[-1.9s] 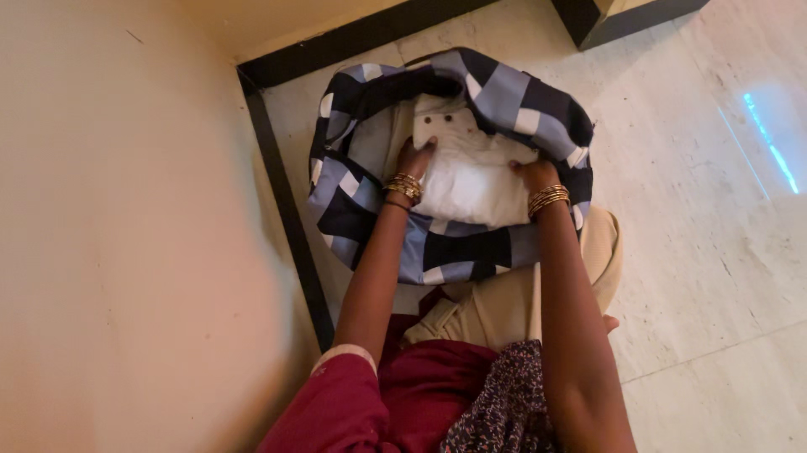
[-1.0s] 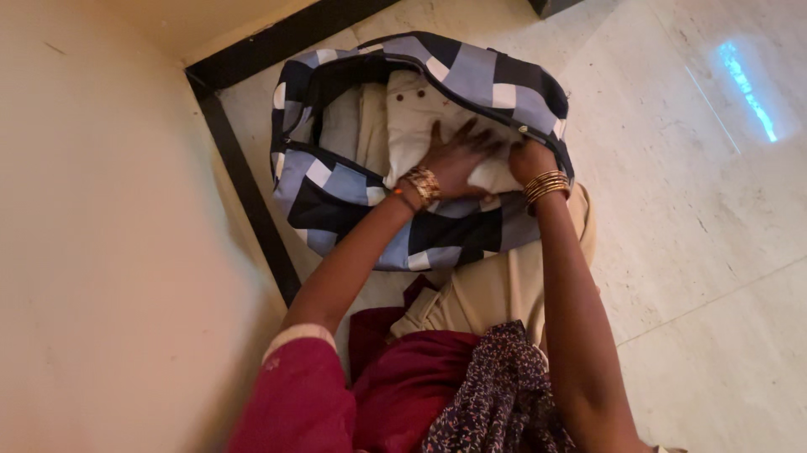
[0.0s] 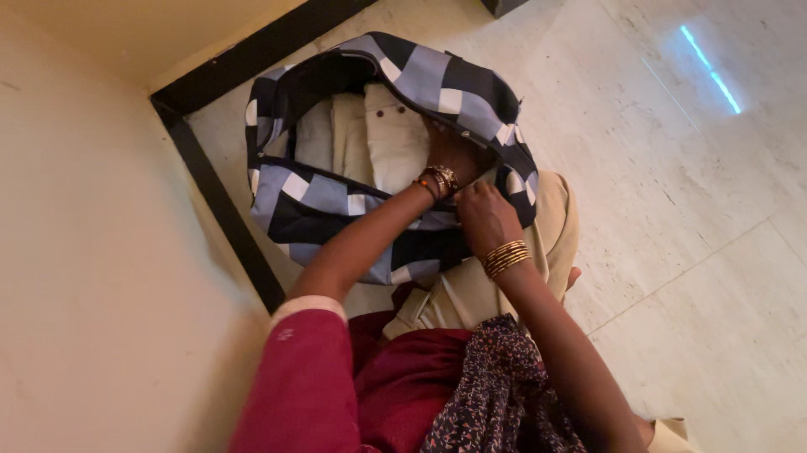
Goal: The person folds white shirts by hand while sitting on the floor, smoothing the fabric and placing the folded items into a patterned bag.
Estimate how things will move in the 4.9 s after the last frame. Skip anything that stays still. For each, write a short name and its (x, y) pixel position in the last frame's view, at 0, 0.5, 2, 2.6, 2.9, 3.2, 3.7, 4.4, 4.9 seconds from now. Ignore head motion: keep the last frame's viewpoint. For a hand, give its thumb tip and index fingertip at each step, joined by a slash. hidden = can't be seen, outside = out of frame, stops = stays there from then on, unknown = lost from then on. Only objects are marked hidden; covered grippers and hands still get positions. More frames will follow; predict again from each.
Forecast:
folded white shirt with dark buttons: (410, 145) (412, 140) (427, 139) (440, 168) stops
light grey button-up shirt: hidden hidden hidden hidden outside outside outside outside (768, 269)
left hand: (492, 152)/(478, 127) (452, 122)/(442, 103) (447, 184)/(428, 125) (741, 439)/(765, 442) outside outside outside outside/(805, 365) (645, 222)/(627, 229)
right hand: (456, 200)/(467, 203) (449, 168)/(447, 158) (441, 189)/(459, 145) (745, 435)/(759, 442) outside outside outside outside (659, 377)/(670, 375)

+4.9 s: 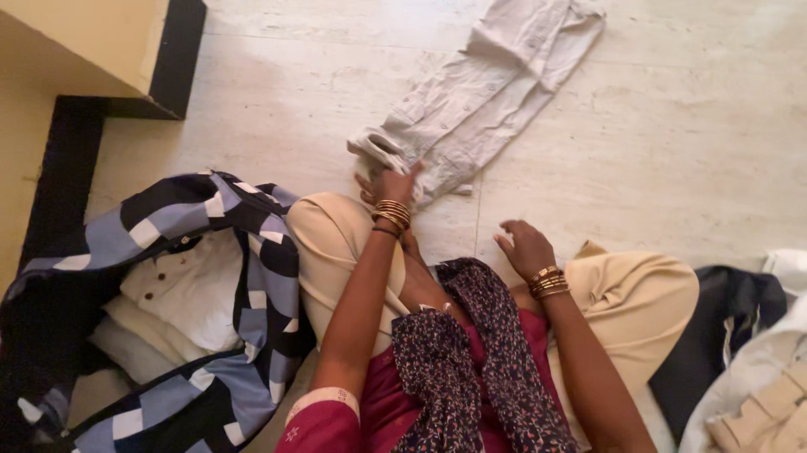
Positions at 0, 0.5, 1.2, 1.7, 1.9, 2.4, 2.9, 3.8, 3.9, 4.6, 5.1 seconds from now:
light grey button-up shirt: (479, 107) (468, 124) (500, 119) (593, 126) (566, 163) (531, 150) (545, 155) (565, 169) (568, 180) (557, 181) (558, 174)
left hand: (395, 151)/(399, 162) (394, 166)/(422, 154) (413, 66)/(448, 55) (370, 52)/(392, 34) (360, 114)/(361, 115) (456, 213)/(463, 154) (491, 243)/(482, 183) (471, 190)/(468, 183) (473, 202)/(473, 197) stops
right hand: (494, 237)/(501, 228) (494, 222)/(538, 184) (574, 123)/(553, 108) (533, 210)/(566, 179) (481, 253)/(490, 227) (556, 246)/(572, 186) (577, 190)/(592, 178) (479, 205)/(488, 187) (476, 207)/(482, 195) (484, 207)/(485, 204) (483, 201)/(484, 201)

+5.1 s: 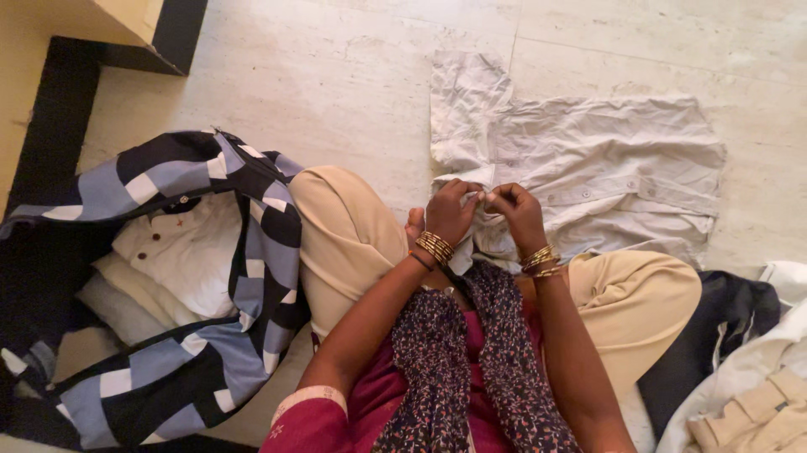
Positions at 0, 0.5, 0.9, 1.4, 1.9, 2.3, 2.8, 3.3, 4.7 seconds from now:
light grey button-up shirt: (574, 176) (573, 174) (579, 169) (568, 171) (574, 184) (560, 178) (568, 180) (562, 175) (536, 173)
left hand: (481, 197)/(479, 193) (484, 199)/(479, 195) (477, 191)/(476, 186) (488, 205)/(476, 193) (495, 196)/(488, 191) (487, 198)/(482, 194) (500, 205)/(489, 207) (491, 217)/(478, 208) (496, 194)/(493, 185)
right hand: (492, 197)/(492, 197) (490, 196)/(496, 201) (523, 174)/(522, 177) (486, 179)/(488, 171) (504, 197)/(509, 193) (498, 200)/(495, 201) (524, 179)/(526, 182) (507, 207)/(514, 197) (509, 190)/(510, 191)

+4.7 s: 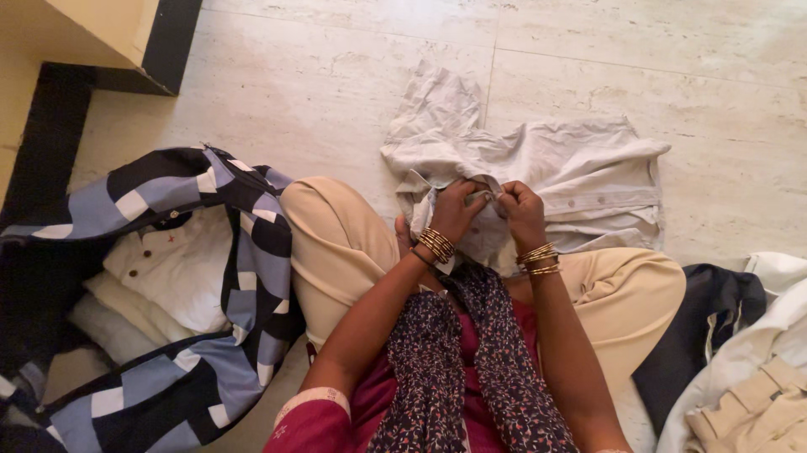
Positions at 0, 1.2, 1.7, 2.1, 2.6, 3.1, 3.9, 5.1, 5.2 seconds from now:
left hand: (485, 198)/(481, 190) (501, 216)/(481, 212) (491, 203)/(485, 196) (491, 210)/(488, 202) (486, 212)/(484, 201) (478, 203)/(480, 193) (483, 210)/(489, 204) (491, 210)/(485, 205) (490, 211)/(484, 205)
right hand: (498, 194)/(498, 195) (508, 205)/(506, 204) (502, 205)/(510, 204) (504, 203)/(503, 205) (500, 203)/(498, 208) (532, 202)/(536, 197) (519, 199)/(519, 197) (496, 210)/(506, 209) (494, 213)/(505, 211)

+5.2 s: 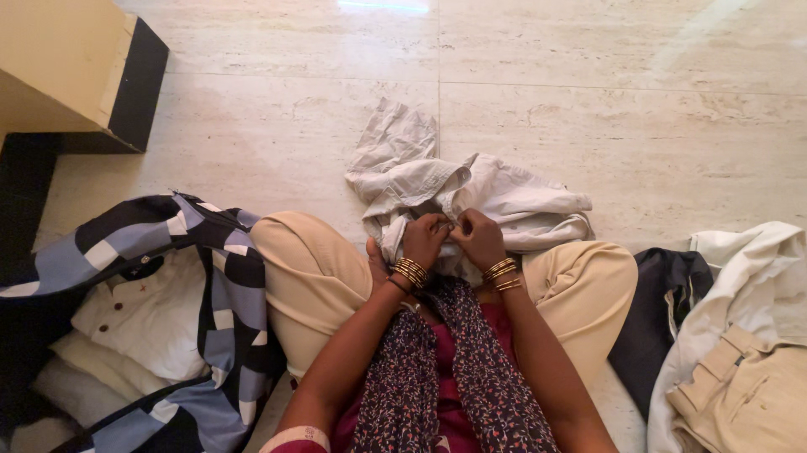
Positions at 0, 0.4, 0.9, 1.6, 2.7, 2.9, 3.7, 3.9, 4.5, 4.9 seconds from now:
light grey button-up shirt: (467, 198) (466, 197) (466, 197) (444, 188) (434, 193) (435, 189) (439, 188) stops
left hand: (450, 226)/(444, 221) (457, 230)/(452, 222) (452, 231)/(452, 220) (454, 233)/(446, 220) (451, 212)/(448, 206) (450, 213)/(449, 207) (451, 217)/(450, 210) (450, 217)/(449, 210) (460, 223)/(454, 216) (467, 231)/(456, 224)
right hand: (454, 227)/(463, 224) (469, 216)/(471, 215) (493, 229)/(501, 212) (460, 205)/(459, 198) (461, 213)/(459, 213) (463, 212)/(461, 211) (461, 215)/(458, 214) (462, 216)/(459, 216) (465, 214)/(467, 216) (503, 201)/(508, 199)

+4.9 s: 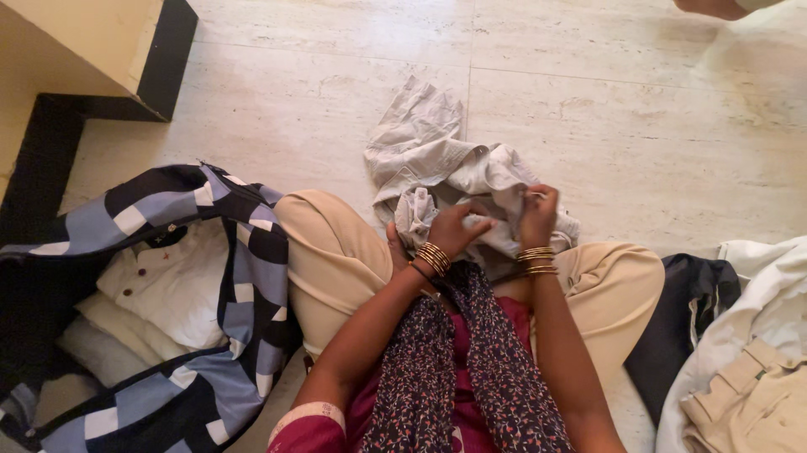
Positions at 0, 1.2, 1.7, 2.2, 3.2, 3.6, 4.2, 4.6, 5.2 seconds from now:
light grey button-up shirt: (467, 180) (461, 180) (461, 181) (462, 180) (457, 182) (499, 184) (502, 180) (488, 189) (489, 175)
left hand: (490, 221)/(479, 214) (490, 212)/(480, 205) (479, 209)/(473, 207) (479, 211)/(480, 206) (476, 216)/(469, 212) (455, 244)/(448, 182) (428, 184)/(422, 160) (408, 199)/(400, 147) (403, 123)/(386, 109)
right hand: (527, 192)/(532, 191) (500, 202)/(504, 204) (491, 212)/(494, 208) (498, 206)/(495, 201) (464, 249)/(470, 203) (611, 189)/(611, 180) (535, 217)/(530, 186) (591, 197)/(597, 184) (600, 137)/(612, 127)

